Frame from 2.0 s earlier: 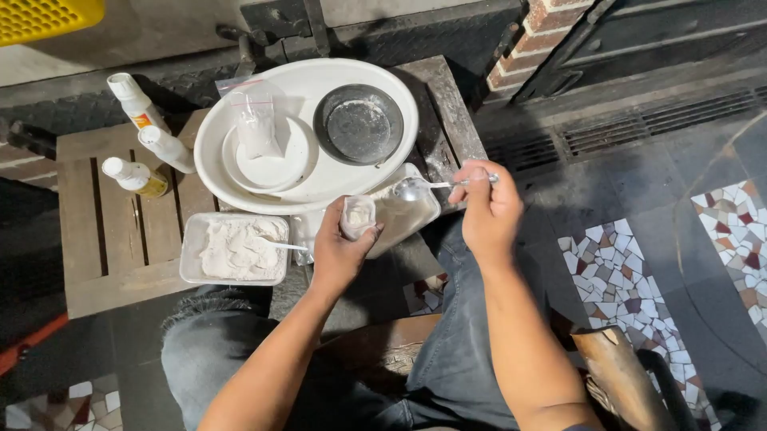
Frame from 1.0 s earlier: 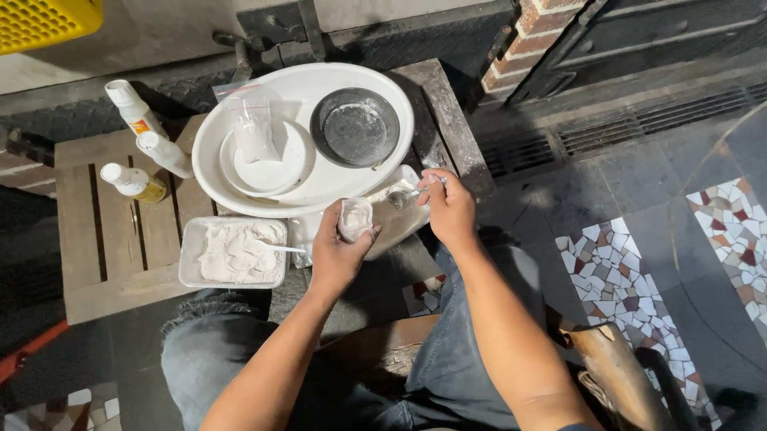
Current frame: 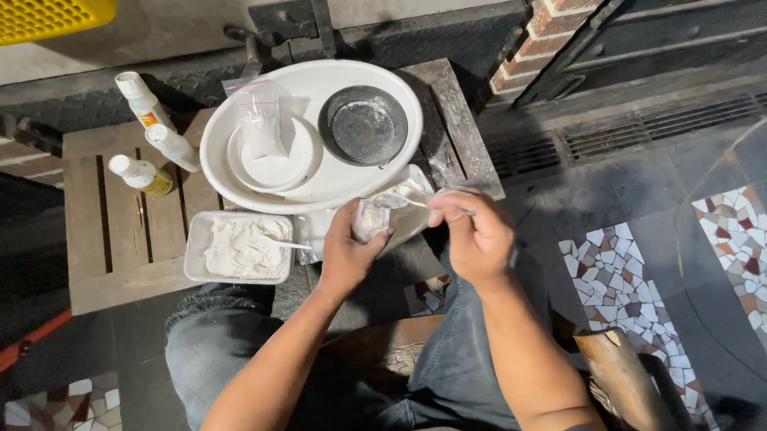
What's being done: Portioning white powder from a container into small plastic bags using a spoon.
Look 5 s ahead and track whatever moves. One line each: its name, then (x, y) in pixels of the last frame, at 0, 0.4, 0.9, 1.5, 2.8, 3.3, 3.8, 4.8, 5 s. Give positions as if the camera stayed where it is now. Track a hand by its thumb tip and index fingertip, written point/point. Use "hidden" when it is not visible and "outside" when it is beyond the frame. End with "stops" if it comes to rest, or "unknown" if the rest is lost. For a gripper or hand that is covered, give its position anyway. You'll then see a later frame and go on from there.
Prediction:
metal spoon: (419, 205) (428, 195) (435, 192) (438, 193) (415, 196) (424, 186) (423, 183) (423, 206) (398, 219)
right hand: (444, 200)/(431, 203) (444, 178)/(436, 180) (454, 177)/(445, 175) (457, 175)/(446, 175) (436, 179)/(424, 179) (443, 178)/(432, 175) (442, 176)/(431, 175) (453, 193)/(439, 193) (416, 224)/(401, 225)

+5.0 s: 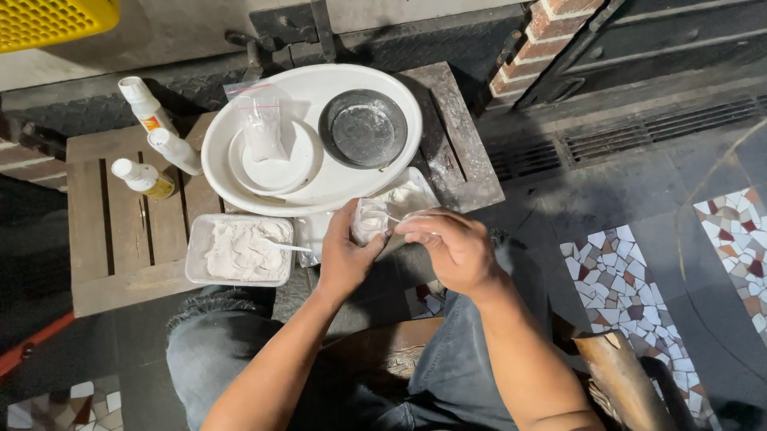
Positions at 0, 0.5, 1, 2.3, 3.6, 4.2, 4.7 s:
small plastic bag of white powder: (369, 221) (347, 215) (351, 219) (356, 220) (378, 224) (367, 222) (366, 222)
metal spoon: (395, 220) (405, 189) (386, 218) (418, 203) (442, 201) (419, 202) (425, 194)
left hand: (389, 235)/(358, 200) (366, 220)/(331, 199) (367, 227)/(337, 206) (371, 228)/(341, 204) (396, 238)/(367, 204) (388, 234)/(355, 203) (389, 235)/(355, 204)
right hand: (413, 226)/(399, 226) (417, 195)/(407, 191) (396, 221)/(387, 222) (429, 197)/(417, 193) (484, 184)/(465, 178) (434, 185)/(424, 185) (446, 181)/(434, 178)

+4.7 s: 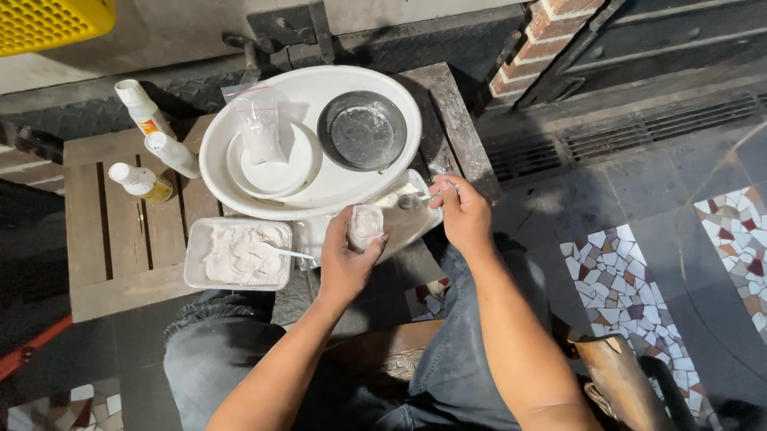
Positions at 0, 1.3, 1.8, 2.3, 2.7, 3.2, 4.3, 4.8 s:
metal spoon: (425, 196) (436, 208) (418, 201) (415, 204) (427, 194) (423, 197) (438, 202) (420, 194)
right hand: (446, 184)/(434, 181) (480, 200)/(459, 198) (435, 189)/(428, 185) (432, 191)/(423, 187) (446, 185)/(436, 179) (440, 188)/(432, 182) (475, 197)/(460, 196) (436, 185)/(430, 181)

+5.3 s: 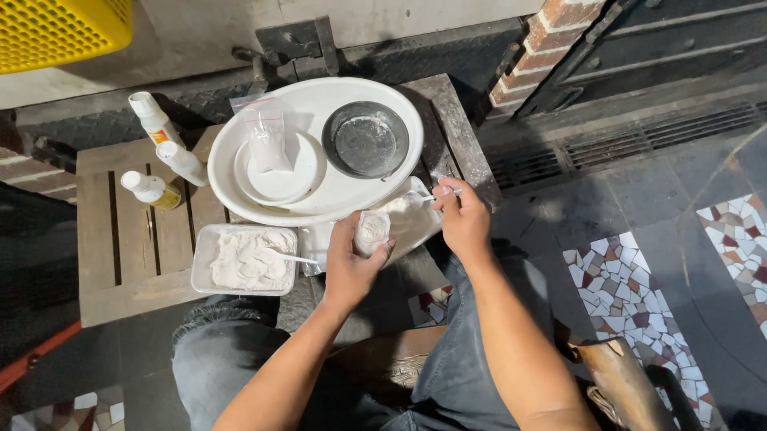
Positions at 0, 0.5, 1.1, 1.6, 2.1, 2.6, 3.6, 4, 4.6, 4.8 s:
metal spoon: (429, 198) (455, 196) (442, 213) (420, 200) (427, 201) (421, 199) (423, 197) (449, 198) (443, 206) (422, 202)
right hand: (447, 190)/(440, 185) (485, 185)/(477, 173) (474, 209)/(458, 213) (436, 190)/(432, 188) (435, 193)/(433, 190) (432, 191)/(429, 187) (443, 189)/(436, 185) (486, 183)/(477, 171) (480, 192)/(462, 200) (445, 190)/(436, 189)

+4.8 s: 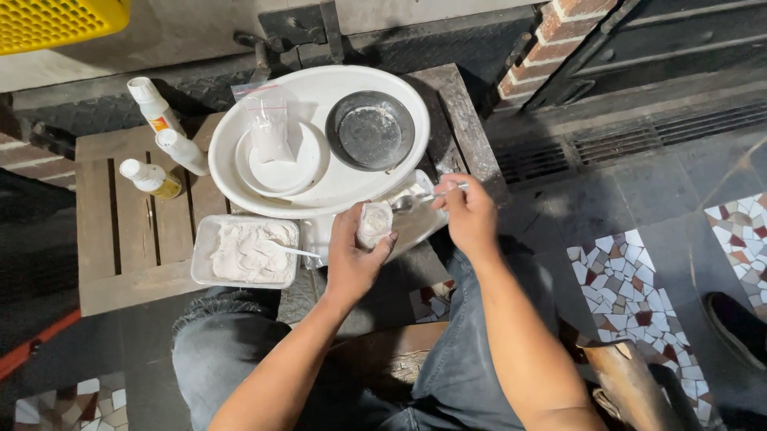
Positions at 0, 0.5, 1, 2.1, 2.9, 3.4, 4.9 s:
metal spoon: (428, 196) (430, 191) (432, 193) (460, 191) (432, 195) (418, 194) (434, 186)
right hand: (452, 184)/(443, 183) (448, 180)/(441, 177) (455, 182)/(446, 175) (495, 177)/(487, 167) (454, 184)/(446, 180) (434, 184)/(429, 181) (460, 175)/(451, 169)

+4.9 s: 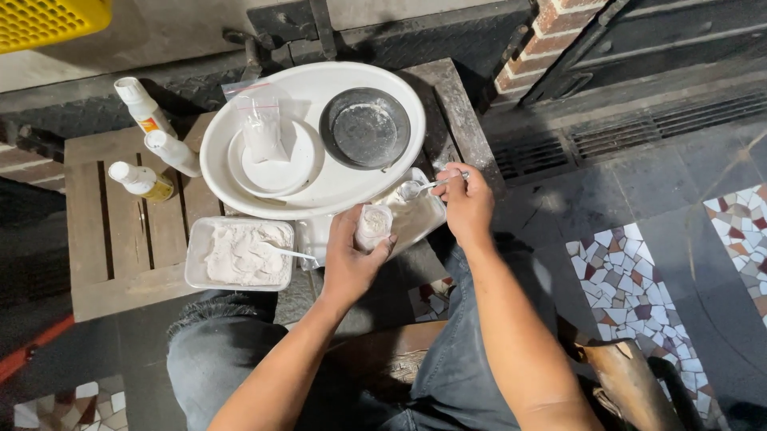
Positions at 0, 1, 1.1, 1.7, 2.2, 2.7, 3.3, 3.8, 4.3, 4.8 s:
metal spoon: (430, 184) (449, 192) (435, 192) (418, 191) (418, 191) (445, 189) (433, 202) (425, 193) (429, 189) (443, 189)
right hand: (456, 173)/(446, 167) (489, 178)/(475, 180) (465, 178)/(455, 177) (433, 180)/(424, 179) (434, 180)/(426, 178) (481, 174)/(468, 166) (473, 194)/(451, 199) (441, 177)/(433, 177) (452, 174)/(443, 173) (479, 176)/(467, 169)

